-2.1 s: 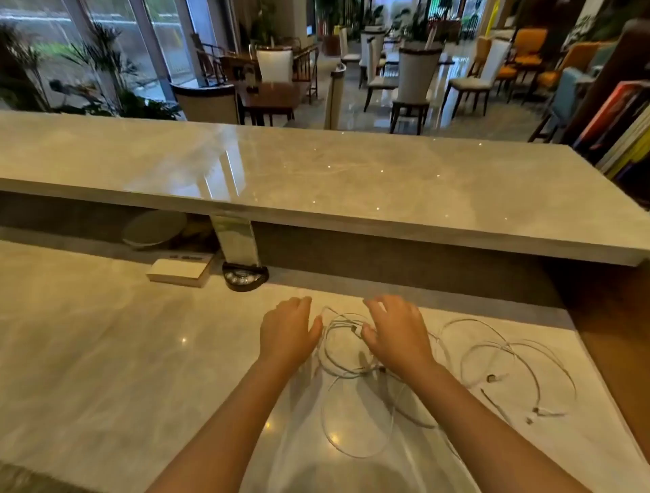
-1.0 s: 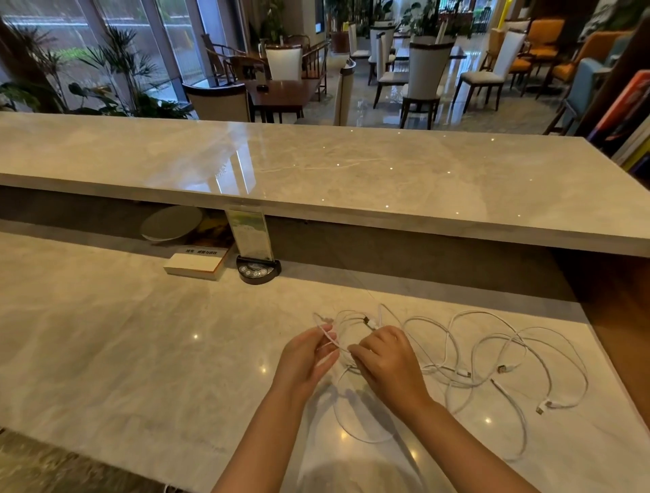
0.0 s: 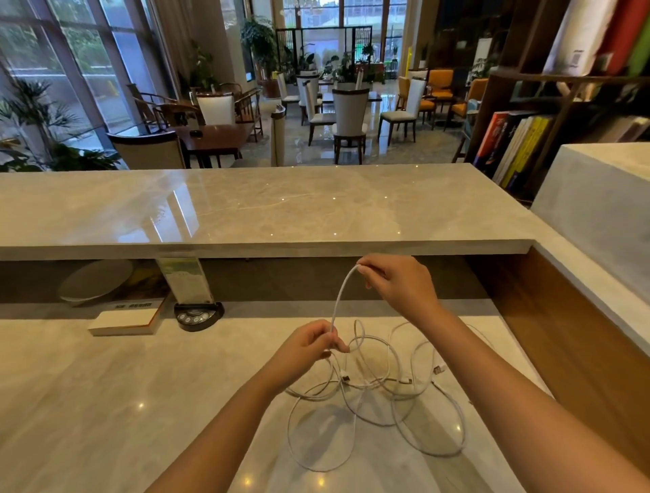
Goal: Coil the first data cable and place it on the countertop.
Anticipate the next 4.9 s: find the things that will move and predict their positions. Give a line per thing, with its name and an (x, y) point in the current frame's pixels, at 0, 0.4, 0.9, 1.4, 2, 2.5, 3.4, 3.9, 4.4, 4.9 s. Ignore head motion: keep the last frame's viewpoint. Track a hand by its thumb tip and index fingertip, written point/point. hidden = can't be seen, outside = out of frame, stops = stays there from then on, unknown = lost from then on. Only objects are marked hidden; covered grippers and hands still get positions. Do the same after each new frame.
white data cable: (336, 310) (328, 255) (336, 275) (376, 351) (361, 347) (366, 336) (366, 300) (326, 276) (285, 283) (332, 319)
left hand: (333, 331)/(340, 342) (309, 271)/(309, 282) (315, 314)/(328, 309) (360, 343)/(373, 352) (349, 323)/(363, 322) (353, 323)/(365, 313) (344, 301)/(359, 302) (308, 268)/(321, 267) (265, 257)/(276, 260) (314, 304)/(327, 310)
right hand: (361, 262)/(357, 261) (420, 232)/(414, 235) (401, 327)/(395, 332) (356, 326)/(358, 327) (370, 321)/(359, 318) (373, 315)/(372, 311) (395, 284)/(385, 282) (321, 329)/(309, 307) (375, 352)/(371, 366) (384, 267)/(370, 274)

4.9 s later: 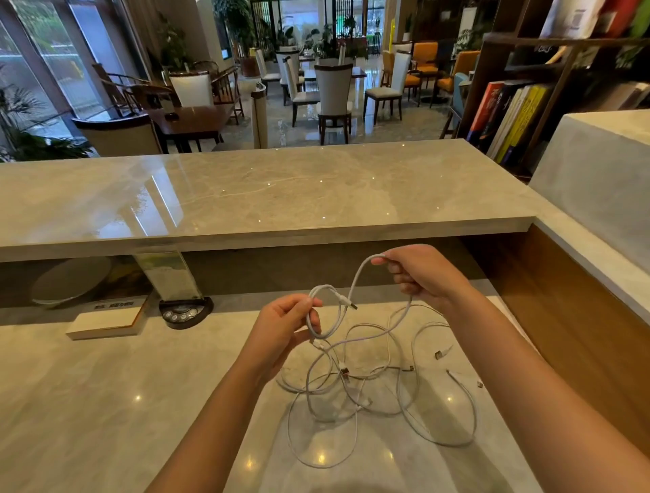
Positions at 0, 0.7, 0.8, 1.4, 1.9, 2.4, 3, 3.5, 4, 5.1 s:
white data cable: (330, 313) (330, 292) (324, 288) (311, 295) (342, 331) (329, 303) (314, 298) (332, 309) (348, 311) (352, 313)
left hand: (309, 297)/(325, 304) (319, 294)/(338, 292) (307, 286)/(322, 284) (284, 277)/(297, 279) (326, 314)/(341, 324) (318, 300)/(337, 294) (290, 293)/(300, 292) (310, 304)/(323, 304) (325, 301)/(335, 303) (329, 306)/(338, 308)
right hand: (384, 254)/(369, 262) (330, 324)/(318, 300) (330, 330)/(314, 306) (408, 315)/(406, 326) (367, 260)/(365, 266) (344, 333)/(327, 309) (384, 341)/(381, 345) (397, 335)/(400, 323) (385, 327)/(370, 321) (437, 289)/(425, 295)

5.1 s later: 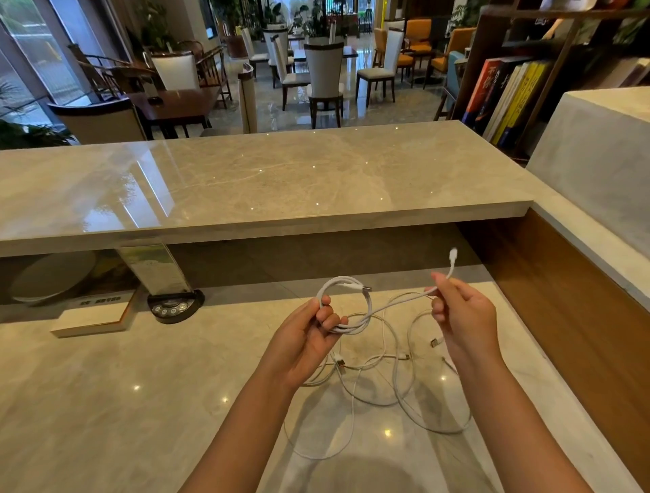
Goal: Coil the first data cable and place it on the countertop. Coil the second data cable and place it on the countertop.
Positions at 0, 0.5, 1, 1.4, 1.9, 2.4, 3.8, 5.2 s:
white data cable: (346, 306) (356, 321) (362, 330) (363, 328) (341, 320) (342, 321) (226, 445) hidden
left hand: (322, 299)/(332, 301) (336, 297)/(340, 311) (343, 304)/(348, 313) (343, 301)/(355, 305) (315, 276)/(324, 271) (325, 303)/(344, 309) (222, 457)/(226, 444) (238, 457)/(244, 441)
right hand: (433, 278)/(421, 285) (384, 302)/(366, 302) (354, 318)/(336, 283) (349, 297)/(344, 295) (348, 303)/(343, 300) (348, 307)/(344, 286) (257, 410)/(253, 416) (283, 415)/(281, 408)

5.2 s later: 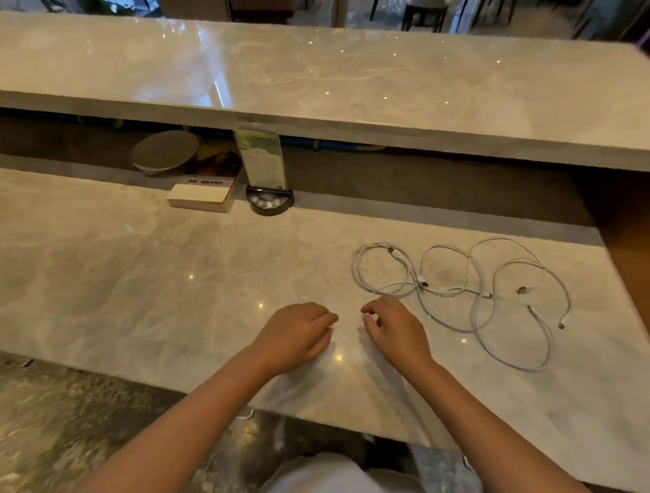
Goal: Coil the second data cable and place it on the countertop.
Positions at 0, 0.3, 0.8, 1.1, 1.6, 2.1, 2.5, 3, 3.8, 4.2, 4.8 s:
white data cable: (445, 289) (445, 289) (432, 270) (458, 250) (465, 196) (473, 168) (506, 249) (505, 250) (503, 222) (510, 222) (509, 215)
left hand: (335, 330)/(336, 321) (397, 302)/(399, 275) (406, 314)/(400, 283) (400, 292)/(397, 280) (399, 221)/(401, 227) (415, 203)/(433, 198) (475, 224)/(499, 231) (468, 237)/(486, 244) (457, 213)/(475, 214) (463, 214)/(477, 219) (470, 205)/(490, 212)
right hand: (372, 311)/(369, 305) (424, 281)/(425, 265) (447, 253)/(440, 253) (510, 190)/(504, 191) (578, 172)/(573, 168) (591, 201)/(587, 196) (484, 221)/(482, 227) (508, 197)/(508, 200) (503, 223)/(501, 199) (517, 204)/(516, 195) (525, 194)/(514, 190)

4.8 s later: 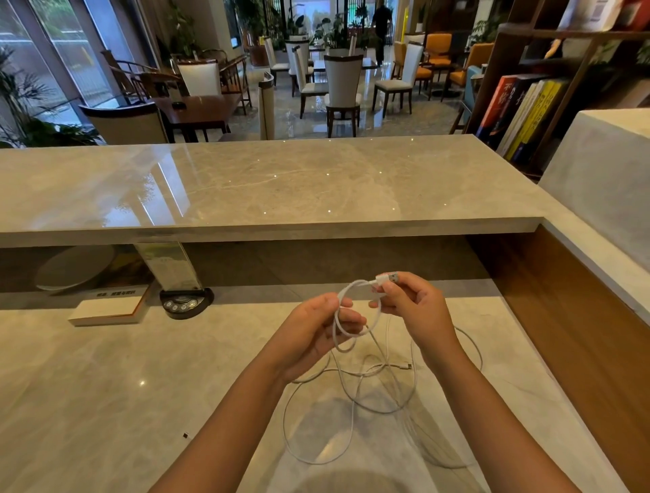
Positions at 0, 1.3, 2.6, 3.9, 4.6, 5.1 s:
white data cable: (357, 309) (338, 316) (302, 284) (330, 289) (345, 299) (342, 303)
left hand: (339, 297)/(356, 302) (320, 301)/(336, 304) (281, 277)/(291, 273) (320, 289)/(336, 286) (324, 296)/(334, 294) (327, 293)/(327, 296)
right hand: (385, 279)/(374, 277) (378, 256)/(376, 265) (387, 334)/(388, 349) (335, 326)/(323, 293) (409, 308)/(417, 299) (376, 324)/(369, 319)

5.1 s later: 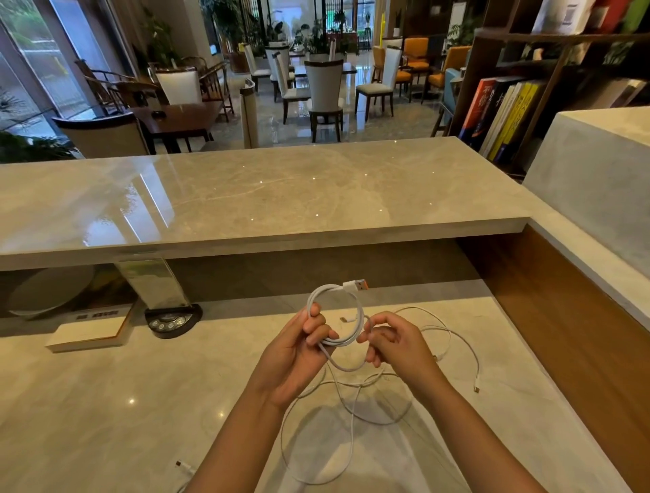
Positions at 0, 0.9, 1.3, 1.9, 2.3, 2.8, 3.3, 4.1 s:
white data cable: (336, 316) (346, 322) (366, 335) (378, 351) (378, 349) (360, 342) (358, 332) (361, 363)
left hand: (320, 309)/(320, 311) (322, 315)/(330, 315) (344, 316)/(351, 325) (356, 327)/(365, 336) (344, 317)/(348, 309) (329, 297)/(331, 288) (337, 322)/(355, 330) (333, 352)/(344, 364)
right hand: (372, 335)/(364, 331) (444, 291)/(433, 284) (403, 319)/(393, 315) (371, 335)/(356, 308) (376, 329)/(369, 325) (370, 334)/(369, 326) (367, 326)/(368, 318) (375, 351)/(367, 349)

